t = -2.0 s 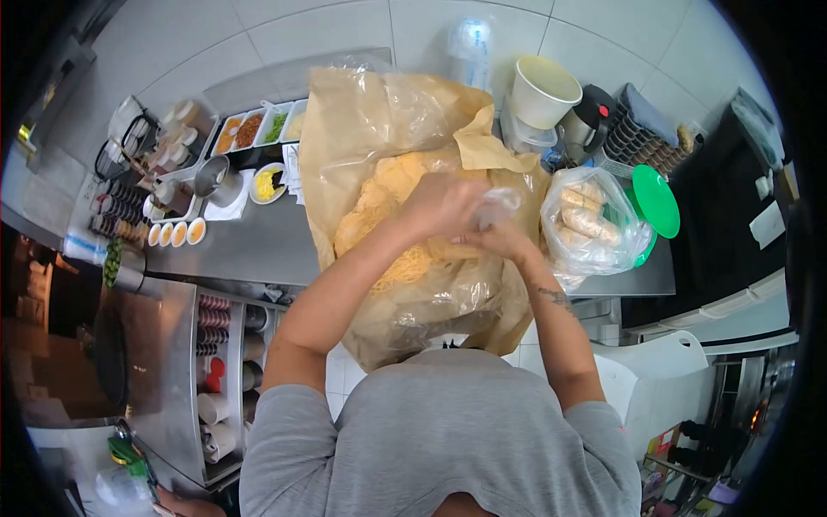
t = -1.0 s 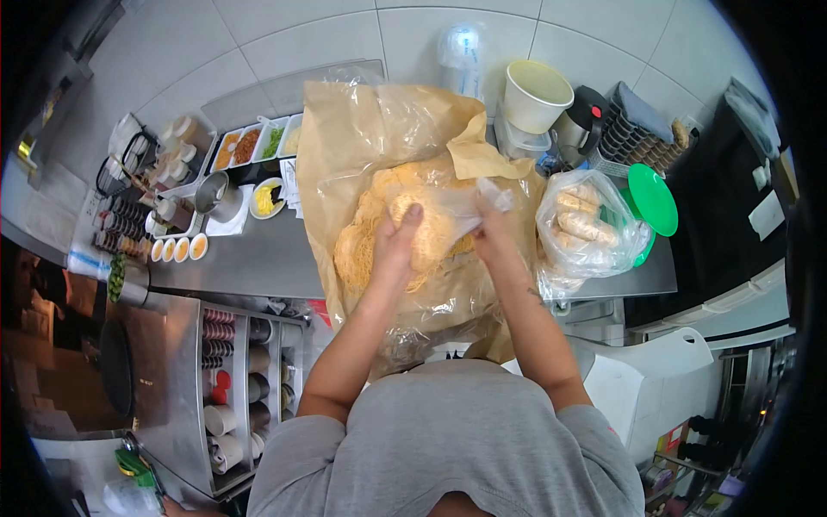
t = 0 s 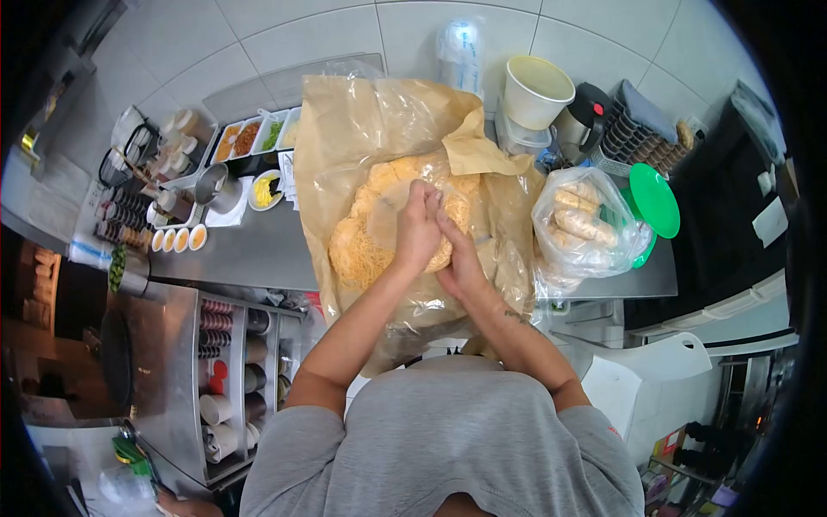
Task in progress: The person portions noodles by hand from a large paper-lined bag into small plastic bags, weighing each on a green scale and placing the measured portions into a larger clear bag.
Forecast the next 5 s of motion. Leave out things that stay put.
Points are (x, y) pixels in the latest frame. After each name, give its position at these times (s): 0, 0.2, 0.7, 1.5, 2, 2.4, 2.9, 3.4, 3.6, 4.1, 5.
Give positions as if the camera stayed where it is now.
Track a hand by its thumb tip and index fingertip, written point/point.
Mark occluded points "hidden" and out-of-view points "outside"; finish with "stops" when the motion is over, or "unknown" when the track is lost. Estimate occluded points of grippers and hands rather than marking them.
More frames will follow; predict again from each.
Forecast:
small clear plastic noodle bag: (437, 240) (448, 234) (468, 222) (584, 181) (587, 205) hidden hidden hidden hidden hidden hidden
small clear plastic noodle bag: hidden hidden hidden hidden hidden hidden (462, 53) (479, 39) (463, 130) (455, 269) (446, 242)
handful of yellow noodles: hidden hidden hidden hidden hidden hidden hidden hidden hidden (369, 246) (385, 257)
left hand: (437, 192)/(434, 197) (454, 209)/(443, 195) (446, 217)/(441, 203) (564, 207)/(573, 182) (575, 193)/(573, 194) (567, 192)/(572, 191) (449, 31)/(441, 29) outside (386, 75)/(392, 88) (388, 251)/(384, 236) (405, 260)/(400, 235)
right hand: (446, 210)/(428, 201) (455, 206)/(436, 202) (473, 217)/(457, 202) (609, 196)/(592, 174) (610, 161)/(608, 157) (594, 185)/(588, 178) (583, 196)/(584, 178) (510, 95)/(554, 54) (491, 138)/(514, 90) (499, 269)/(491, 243) (464, 223)/(454, 201)

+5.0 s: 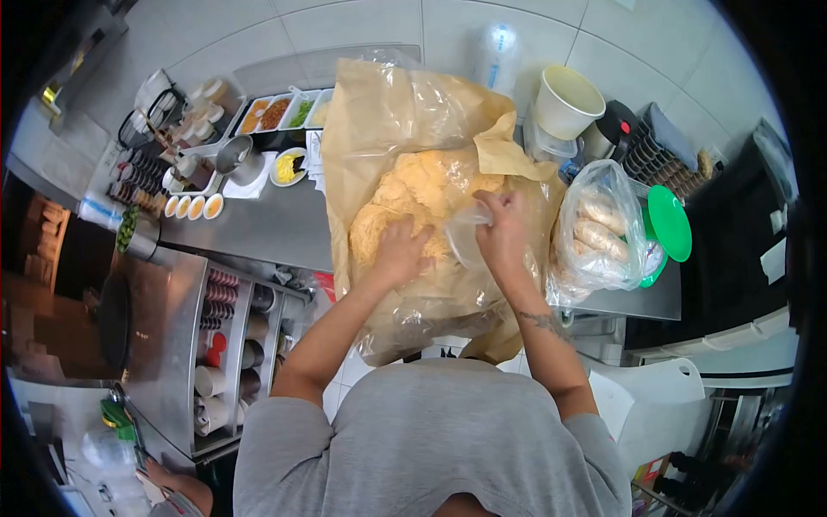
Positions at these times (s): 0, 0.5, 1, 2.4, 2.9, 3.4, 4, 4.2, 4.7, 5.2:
small clear plastic noodle bag: (468, 237) (433, 202) (460, 223) (494, 210) (478, 200) (496, 210) (491, 221) (473, 231) (493, 225) (493, 216)
handful of yellow noodles: (403, 246) (413, 222) (456, 219) hidden hidden hidden hidden hidden hidden hidden
handful of yellow noodles: hidden hidden hidden (396, 227) (401, 133) (492, 207) hidden hidden hidden hidden
left hand: (423, 250)/(421, 225) (412, 212)/(423, 198) (457, 195)/(463, 193) (384, 210)/(379, 194) (405, 124)/(400, 122) (484, 202)/(486, 198) (462, 221)/(468, 200) (457, 224)/(456, 202) (339, 191)/(342, 192) (470, 224)/(468, 208)
right hand: (488, 220)/(481, 197) (432, 184)/(433, 173) (480, 199)/(474, 186) (520, 176)/(516, 180) (499, 156)/(490, 166) (518, 175)/(508, 176) (504, 189)/(500, 180) (481, 231)/(482, 214) (515, 216)/(517, 202) (515, 187)/(514, 182)

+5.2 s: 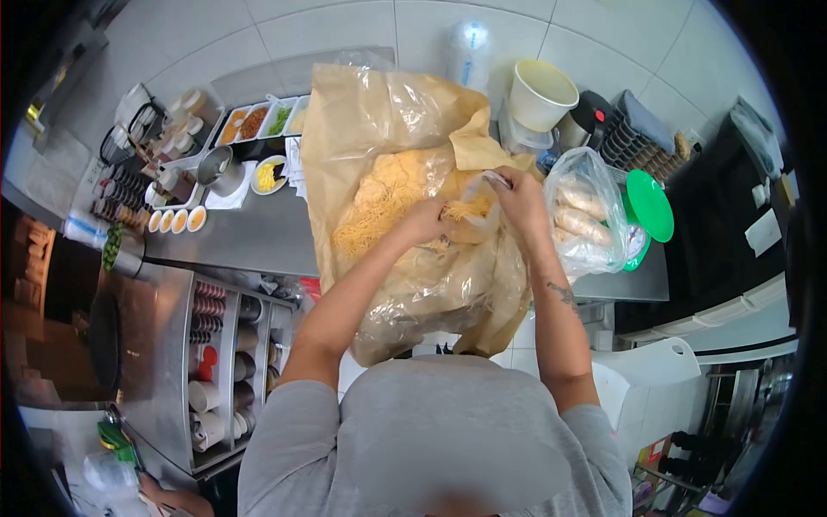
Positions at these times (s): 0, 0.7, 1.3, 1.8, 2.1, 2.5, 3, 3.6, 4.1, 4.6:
small clear plastic noodle bag: (473, 209) (596, 134) (667, 202) (668, 200) (653, 176) (484, 202) (457, 219) (442, 215) (444, 217) (468, 194)
left hand: (451, 220)/(448, 204) (388, 206)/(389, 192) (374, 211)/(380, 201) (392, 229)/(389, 221) (389, 227)/(388, 217) (468, 195)/(474, 181) (457, 210)/(447, 200) (435, 175)/(439, 189) (466, 191)/(463, 191) (429, 204)/(416, 190)
right hand: (493, 179)/(492, 175) (675, 107)/(658, 104) (677, 190)/(682, 182) (681, 180)/(688, 181) (687, 142)/(678, 136) (527, 166)/(516, 168) (487, 199)/(487, 180) (470, 213)/(446, 208) (442, 234)/(437, 199) (470, 183)/(466, 171)

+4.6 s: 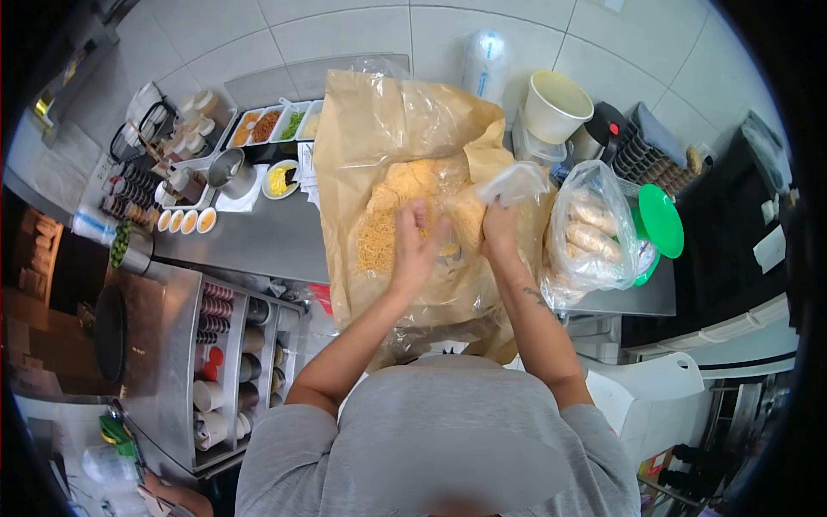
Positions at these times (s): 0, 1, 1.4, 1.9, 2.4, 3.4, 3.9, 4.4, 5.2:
small clear plastic noodle bag: (481, 207) (440, 236) (452, 239) (485, 227) (570, 204) hidden hidden hidden hidden
small clear plastic noodle bag: hidden hidden hidden hidden hidden hidden (492, 61) (495, 29) (519, 253)
left hand: (442, 217)/(430, 202) (442, 219)/(445, 220) (454, 216)/(454, 212) (473, 228)/(463, 211) (550, 231)/(560, 191) (598, 210)/(604, 209) (465, 38)/(470, 29) outside (385, 256)/(398, 237)
right hand: (483, 196)/(480, 184) (452, 222)/(439, 212) (460, 220)/(456, 209) (493, 228)/(483, 209) (585, 197)/(582, 190) (620, 141)/(613, 133) (592, 146)/(585, 125) (528, 120)/(557, 86) (541, 230)/(534, 224)

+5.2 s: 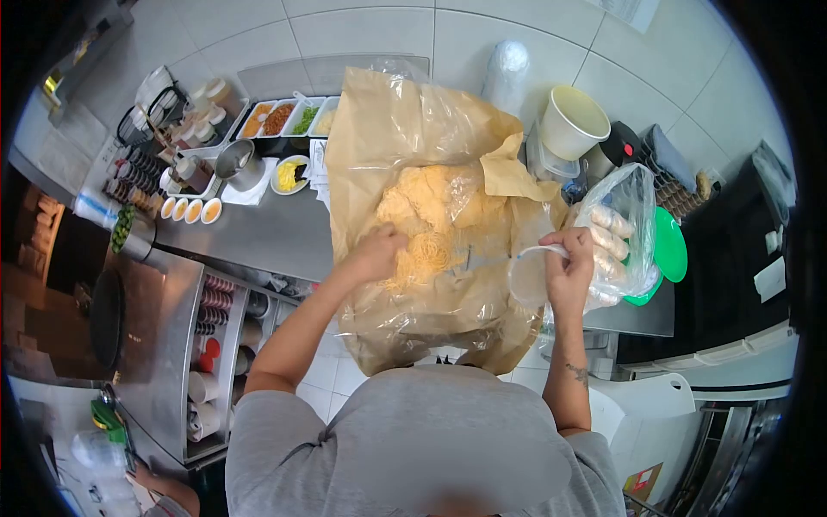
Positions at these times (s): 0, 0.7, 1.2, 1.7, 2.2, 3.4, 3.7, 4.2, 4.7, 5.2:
small clear plastic noodle bag: (534, 274) (458, 230) (482, 239) (521, 218) (513, 222) (504, 220) (504, 220) (504, 220) (504, 220) (495, 214)
handful of yellow noodles: hidden hidden hidden (427, 191) (416, 186) (401, 184) (437, 227) (415, 144) (395, 192) (412, 208)
left hand: (394, 262)/(408, 243) (412, 232)/(418, 216) (468, 240)/(474, 235) (410, 182)/(421, 172) (414, 175)/(414, 166) (371, 133)/(377, 137) (418, 227)/(423, 215) (388, 69)/(403, 71) (381, 175)/(386, 151) (393, 215)/(404, 193)
right hand: (553, 249)/(547, 243) (460, 210)/(460, 201) (476, 225)/(469, 208) (552, 184)/(538, 186) (522, 197)/(539, 182) (455, 244)/(452, 238) (450, 209)/(446, 197) (428, 259)/(425, 235) (467, 254)/(463, 229) (514, 188)/(525, 184)

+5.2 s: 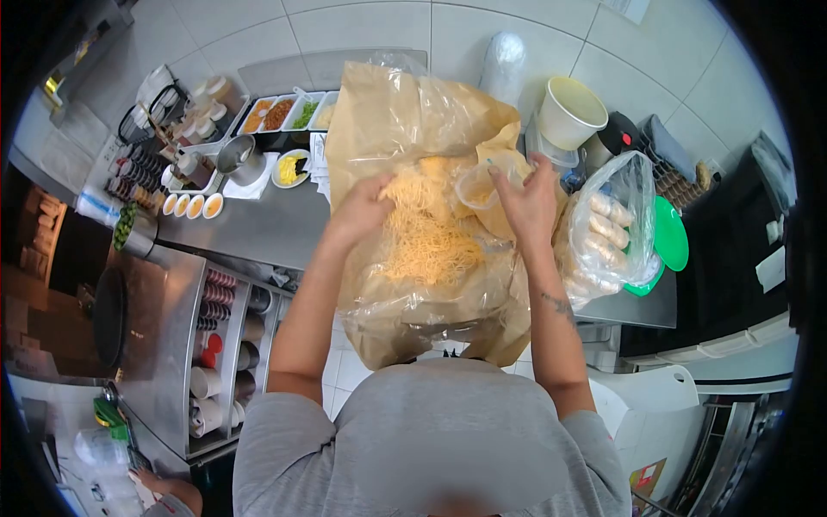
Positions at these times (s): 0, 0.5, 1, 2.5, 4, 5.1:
small clear plastic noodle bag: (491, 196) (486, 211) (489, 213) (676, 154) (640, 176) (479, 222)
left hand: (392, 203)/(403, 182) (480, 195)/(482, 189) (462, 218)/(452, 201) (427, 264)/(422, 233) (491, 239)/(478, 187) (443, 239)/(435, 232)
right hand: (512, 175)/(522, 172) (487, 171)/(482, 170) (494, 194)/(489, 183) (728, 117)/(717, 115) (693, 120)/(680, 121) (490, 218)/(496, 198)

